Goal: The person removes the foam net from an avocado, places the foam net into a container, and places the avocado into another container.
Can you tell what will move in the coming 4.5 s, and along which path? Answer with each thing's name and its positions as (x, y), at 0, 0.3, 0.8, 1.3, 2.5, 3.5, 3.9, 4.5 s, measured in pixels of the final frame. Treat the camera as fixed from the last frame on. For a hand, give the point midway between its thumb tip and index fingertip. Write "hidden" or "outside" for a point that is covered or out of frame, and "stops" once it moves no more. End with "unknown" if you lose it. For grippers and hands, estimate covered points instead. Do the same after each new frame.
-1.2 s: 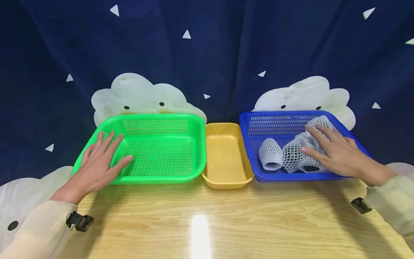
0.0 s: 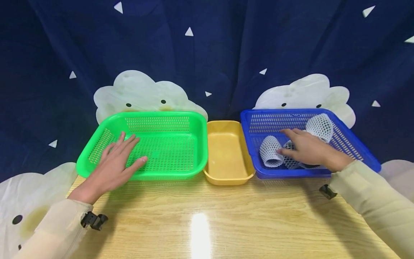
dark green avocado: (271, 151) (271, 151) (271, 151) (271, 151) (262, 149) (262, 150) (262, 149) (265, 145)
white foam net: (271, 152) (271, 152) (271, 152) (271, 152) (261, 148) (260, 150) (260, 148) (262, 144)
left hand: (145, 147) (152, 148) (163, 151) (172, 155) (195, 173) (199, 180) (200, 182) (203, 186)
right hand: (279, 141) (276, 141) (271, 146) (267, 147) (259, 147) (257, 149) (259, 151) (261, 146)

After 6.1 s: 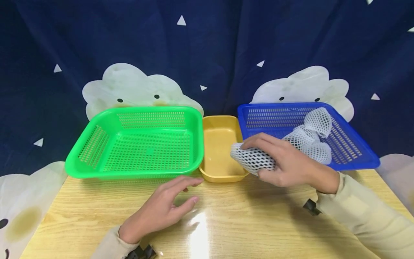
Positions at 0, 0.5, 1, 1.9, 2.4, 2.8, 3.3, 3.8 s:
dark green avocado: (257, 160) (241, 179) (230, 201) (224, 214) stops
white foam net: (254, 159) (237, 179) (227, 200) (221, 214) stops
left hand: (202, 190) (203, 192) (204, 198) (204, 203) (205, 208) stops
right hand: (253, 160) (238, 181) (228, 204) (222, 214) (220, 216) (219, 214) (224, 212) (223, 212)

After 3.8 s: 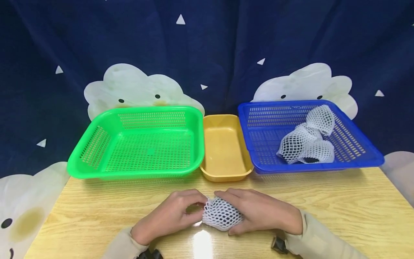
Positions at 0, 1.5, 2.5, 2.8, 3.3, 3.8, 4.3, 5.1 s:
dark green avocado: (223, 214) (222, 213) (217, 213) (216, 213) (214, 213) (212, 214) stops
left hand: (208, 208) (218, 209) (222, 213) stops

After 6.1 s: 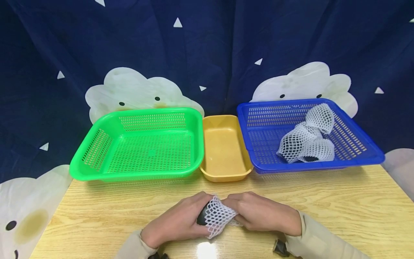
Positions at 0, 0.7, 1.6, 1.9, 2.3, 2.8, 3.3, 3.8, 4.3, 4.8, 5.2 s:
dark green avocado: (208, 215) (204, 213) (199, 210) (197, 208) (194, 205) (191, 203) (188, 198) (180, 194) (168, 183) (161, 175) (153, 168)
left hand: (217, 214) (215, 214) (210, 212) (207, 210) (205, 206) (204, 203) (202, 200) (196, 195) (184, 182) (177, 176) (168, 167)

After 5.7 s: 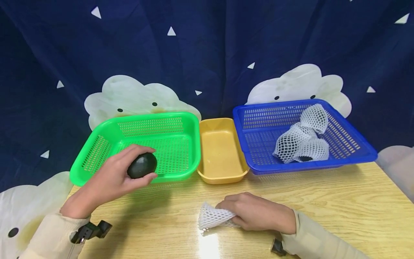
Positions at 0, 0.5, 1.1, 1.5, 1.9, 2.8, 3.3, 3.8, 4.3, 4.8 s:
dark green avocado: (142, 165) (134, 160) (127, 156) (123, 155) (121, 156) (118, 158) (116, 158) (117, 156) (117, 158) (117, 162)
left hand: (157, 165) (148, 159) (140, 154) (136, 153) (133, 153) (130, 157) (127, 156) (128, 156) (128, 159) (127, 164)

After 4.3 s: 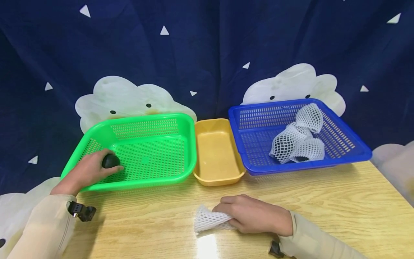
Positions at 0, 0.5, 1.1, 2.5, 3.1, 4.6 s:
dark green avocado: (111, 161) (111, 166) (109, 167) (101, 175) (101, 175) hidden
left hand: (122, 162) (121, 167) (120, 167) (112, 154) (115, 154) (138, 160)

